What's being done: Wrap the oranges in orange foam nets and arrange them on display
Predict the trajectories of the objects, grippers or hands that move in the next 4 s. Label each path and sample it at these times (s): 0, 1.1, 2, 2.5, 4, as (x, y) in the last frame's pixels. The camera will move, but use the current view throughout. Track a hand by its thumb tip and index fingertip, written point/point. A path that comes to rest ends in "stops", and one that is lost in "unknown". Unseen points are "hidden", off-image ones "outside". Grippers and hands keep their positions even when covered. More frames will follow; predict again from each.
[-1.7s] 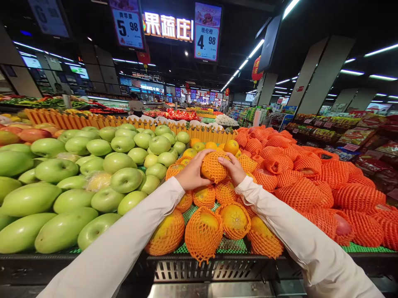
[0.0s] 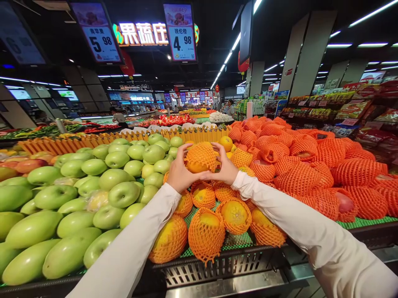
orange in foam net: (201, 158) (210, 158) (223, 155) (229, 146) (228, 146)
left hand: (210, 173)/(192, 146) (199, 162)/(197, 155) (195, 156)/(200, 148) (193, 161)/(187, 151) (195, 154)/(195, 148)
right hand: (202, 176)/(208, 148) (205, 162)/(212, 150) (218, 164)/(224, 147) (221, 150)/(237, 138) (220, 149)/(236, 137)

